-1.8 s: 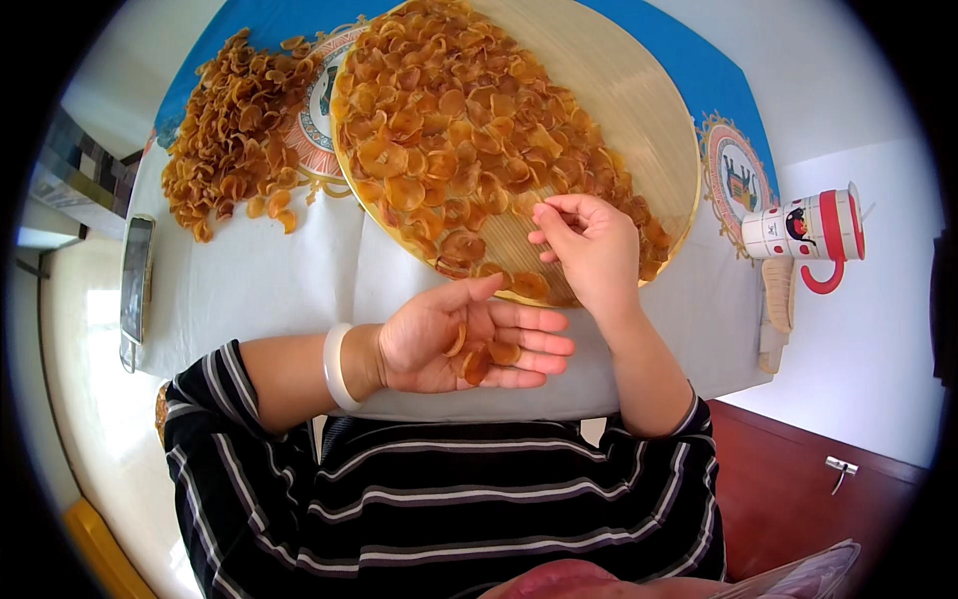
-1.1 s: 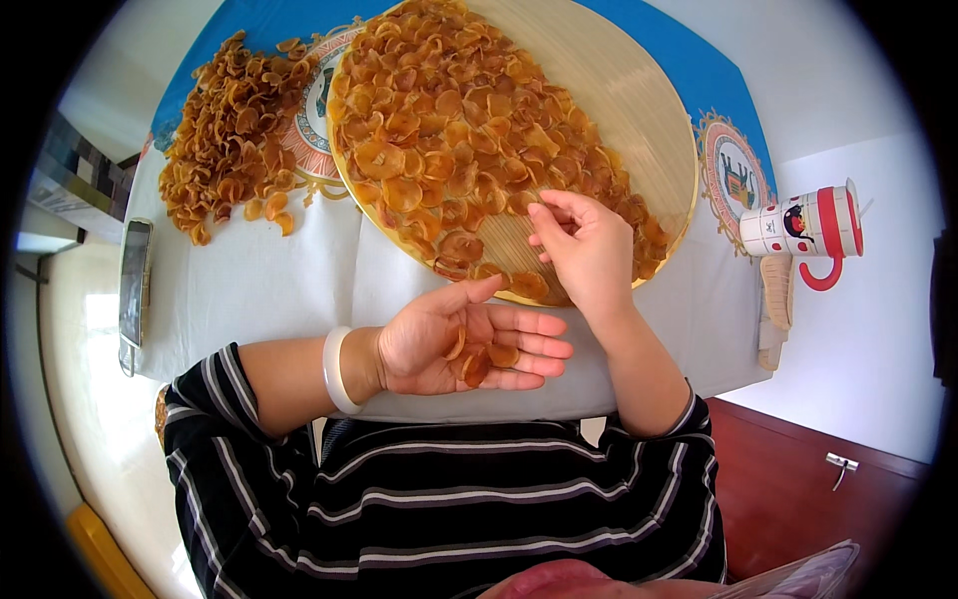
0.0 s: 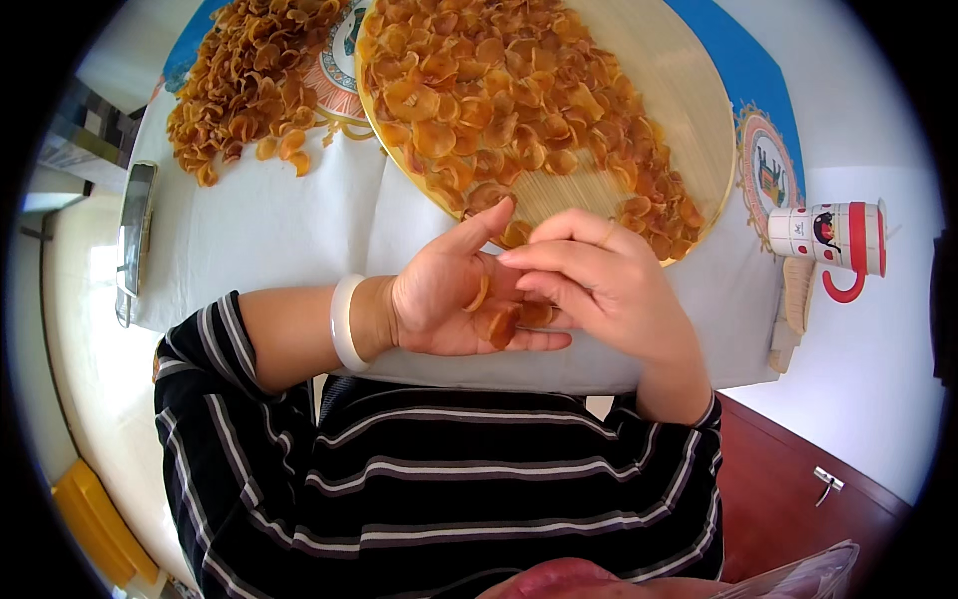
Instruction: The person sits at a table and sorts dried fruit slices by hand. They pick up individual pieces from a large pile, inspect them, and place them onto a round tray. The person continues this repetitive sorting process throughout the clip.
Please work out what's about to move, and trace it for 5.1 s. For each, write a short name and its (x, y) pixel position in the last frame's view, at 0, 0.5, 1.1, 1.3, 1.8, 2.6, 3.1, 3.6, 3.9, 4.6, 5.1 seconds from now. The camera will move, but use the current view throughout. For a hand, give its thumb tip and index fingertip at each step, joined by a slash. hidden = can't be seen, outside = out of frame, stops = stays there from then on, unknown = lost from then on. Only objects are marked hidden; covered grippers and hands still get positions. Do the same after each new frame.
thin curled dried slice: (479, 292) (569, 216) (587, 166) (586, 163) (586, 162) hidden hidden hidden hidden hidden hidden
small oval dried slice: (536, 314) (531, 318) (529, 319) (529, 319) (529, 320) (532, 314) (609, 235) (611, 185) (614, 185) (613, 172) hidden
right hand: (534, 286)/(511, 267) (588, 230)/(587, 215) (600, 185)/(603, 181) (600, 179)/(601, 176) (599, 180)/(602, 172) (562, 329)/(556, 312) (621, 268)/(624, 254) (626, 212)/(624, 205) (623, 207)/(624, 201) (613, 192)/(618, 173) (584, 287)/(582, 264)

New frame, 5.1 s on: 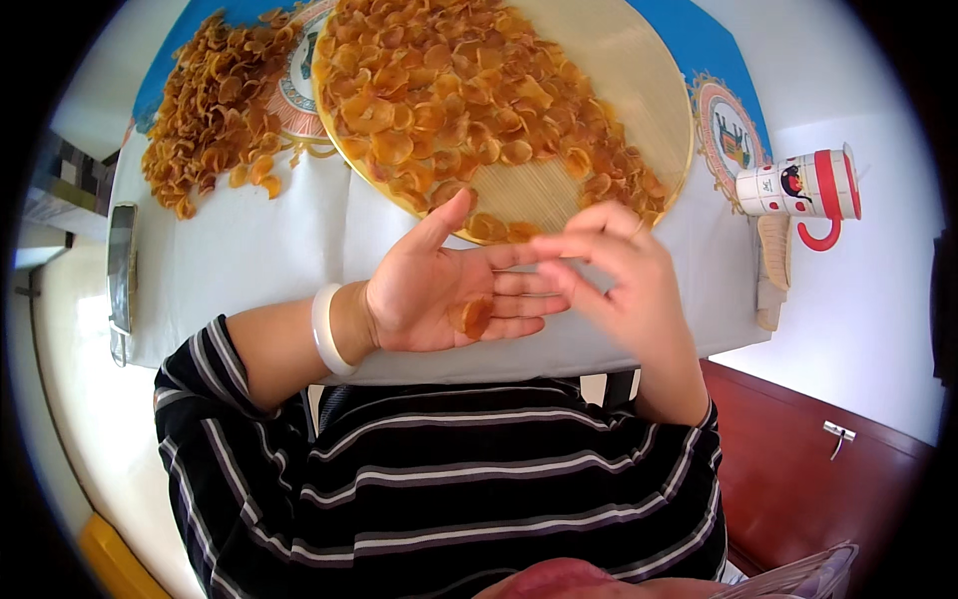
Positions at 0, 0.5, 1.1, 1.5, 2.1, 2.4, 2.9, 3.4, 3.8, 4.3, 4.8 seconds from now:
reddish brown dried slice: (476, 319) (474, 317) (552, 205) (497, 188) (488, 185) stops
flat orange dried slice: (460, 316) (460, 314) (456, 323) hidden hidden hidden (470, 324) (465, 323) (516, 212) (506, 222) (504, 220)
left hand: (463, 182)/(560, 258) (459, 184)/(564, 259) (494, 221)/(543, 313) (501, 232)/(527, 330) (499, 229)/(536, 330) (495, 222)/(540, 327) (468, 184)/(570, 263) (465, 187)/(574, 262) (510, 246)/(556, 348) stops
right hand: (553, 267)/(546, 245) (503, 301)/(481, 291) (571, 206)/(568, 206) (515, 183)/(517, 183) (500, 188)/(505, 183) (506, 185)/(508, 179) (533, 298)/(524, 275) (505, 326)/(490, 316) (542, 230)/(542, 219) (520, 223)/(524, 220) (520, 217)/(521, 214)

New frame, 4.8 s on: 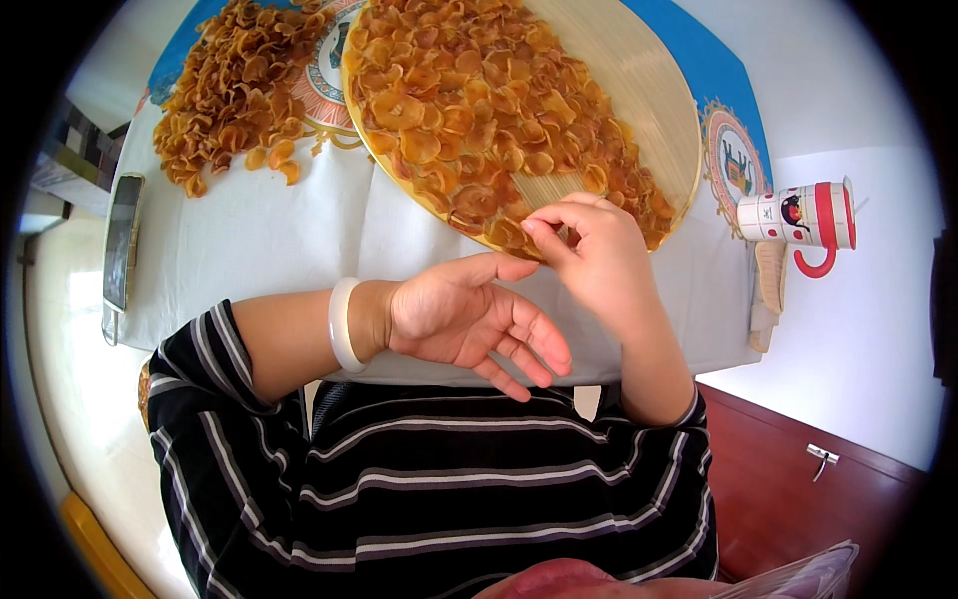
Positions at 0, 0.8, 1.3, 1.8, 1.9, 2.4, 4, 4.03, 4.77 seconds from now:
thin golden dried slice: hidden hidden hidden hidden hidden hidden (545, 191) (543, 190) (524, 190)
left hand: (528, 256)/(564, 359) (334, 26)/outside (335, 14)/(319, 6) (327, 20)/(323, 8) (327, 20)/(321, 10) outside/(273, 2) (535, 267)/(536, 306) stops
right hand: (535, 227)/(536, 224) (552, 212)/(548, 190) (571, 201)/(562, 179) (563, 199)/(557, 177) (563, 199)/(557, 179) (561, 198)/(554, 177) (562, 216)/(559, 202) (558, 217)/(555, 204) (542, 206)/(543, 197)

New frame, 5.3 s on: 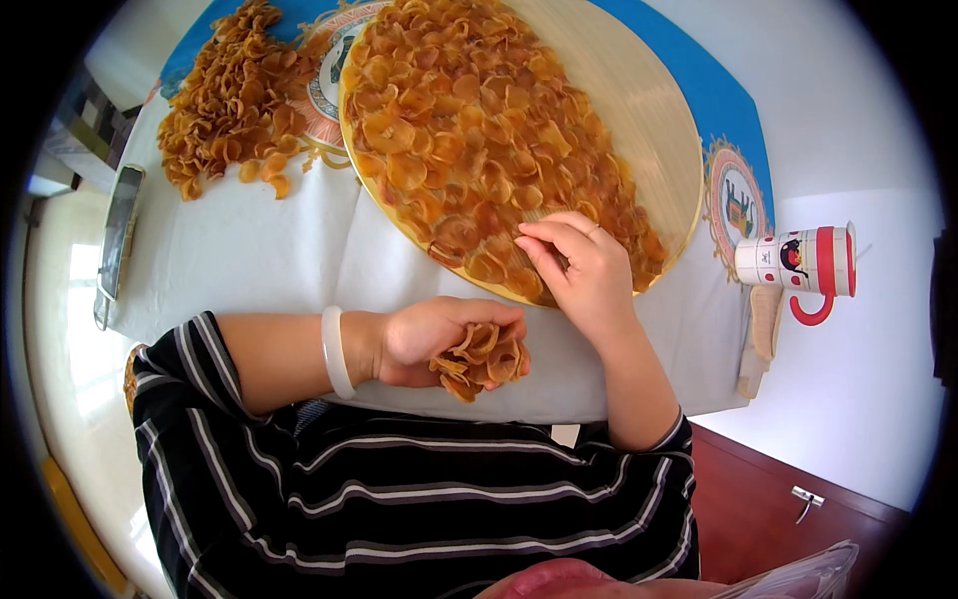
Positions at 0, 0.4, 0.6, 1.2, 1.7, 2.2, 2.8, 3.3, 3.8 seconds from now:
cupped brown dried slice: (504, 362) (503, 339) (503, 340) (513, 339) (533, 253) (526, 244) stops
left hand: (514, 304)/(513, 344) (502, 283)/(527, 329) (503, 283)/(526, 331) (510, 298)/(528, 345) (511, 298)/(509, 341) (510, 300)/(507, 342) (508, 301)/(505, 340) (507, 299)/(506, 339) (499, 287)/(518, 334)
right hand: (524, 243)/(531, 230) (532, 324)/(522, 306) (530, 330)/(516, 323) (540, 318)/(529, 327) (555, 266)/(557, 259) (542, 270)/(535, 252) (549, 264)/(539, 248) (546, 262)/(537, 249) (533, 321)/(521, 314)

